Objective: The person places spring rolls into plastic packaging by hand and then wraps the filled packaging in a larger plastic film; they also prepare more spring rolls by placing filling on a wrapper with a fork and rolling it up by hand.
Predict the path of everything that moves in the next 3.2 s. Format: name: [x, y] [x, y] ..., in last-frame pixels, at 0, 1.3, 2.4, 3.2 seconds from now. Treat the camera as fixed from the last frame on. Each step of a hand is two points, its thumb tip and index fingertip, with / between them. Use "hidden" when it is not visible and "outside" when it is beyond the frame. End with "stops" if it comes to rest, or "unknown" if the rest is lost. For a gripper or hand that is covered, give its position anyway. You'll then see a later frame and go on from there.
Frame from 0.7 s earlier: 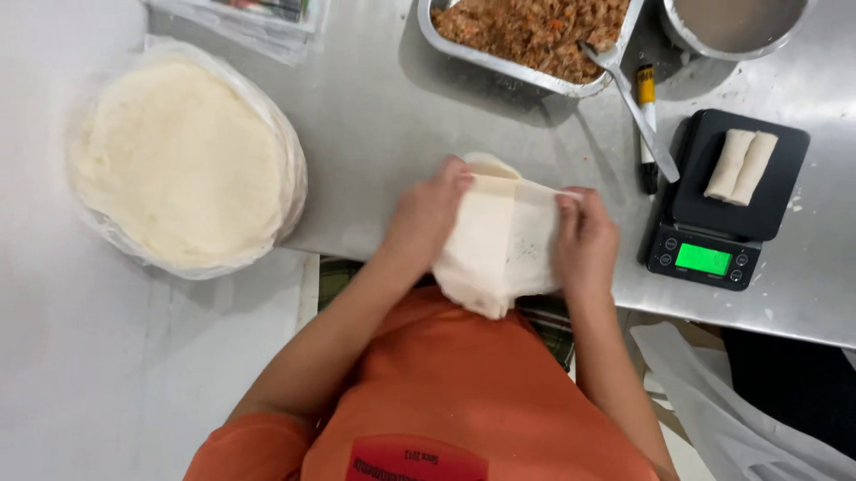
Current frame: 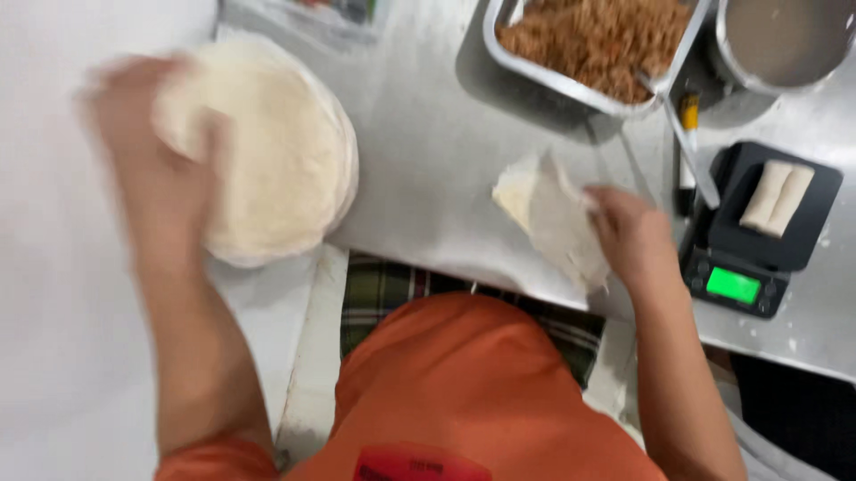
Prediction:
thin translucent wrapper sheet: [564, 224] [543, 175] [543, 175] [559, 200]
small spring roll: [511, 199] [495, 219] [525, 207] hidden
left hand: [205, 114]/[191, 60] [494, 218]/[483, 216] [516, 224]/[552, 147] [521, 223]/[533, 156]
right hand: [596, 198]/[594, 187] [498, 251]/[502, 225] [531, 204]/[531, 197] [610, 194]/[602, 195]

